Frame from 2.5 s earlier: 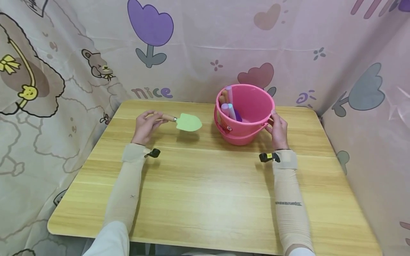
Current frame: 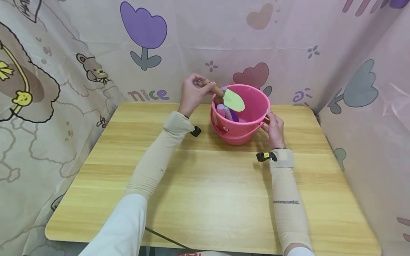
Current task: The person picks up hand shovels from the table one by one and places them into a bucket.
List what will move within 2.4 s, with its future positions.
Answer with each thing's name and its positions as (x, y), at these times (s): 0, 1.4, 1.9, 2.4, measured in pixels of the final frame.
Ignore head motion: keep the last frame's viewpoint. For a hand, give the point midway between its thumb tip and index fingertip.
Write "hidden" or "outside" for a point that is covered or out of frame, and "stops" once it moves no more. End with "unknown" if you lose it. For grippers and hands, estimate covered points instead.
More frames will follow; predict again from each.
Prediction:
light green hand shovel with wooden handle: (228, 97) (234, 114) (236, 116) hidden
left hand: (207, 80) (226, 101) (226, 100) unknown

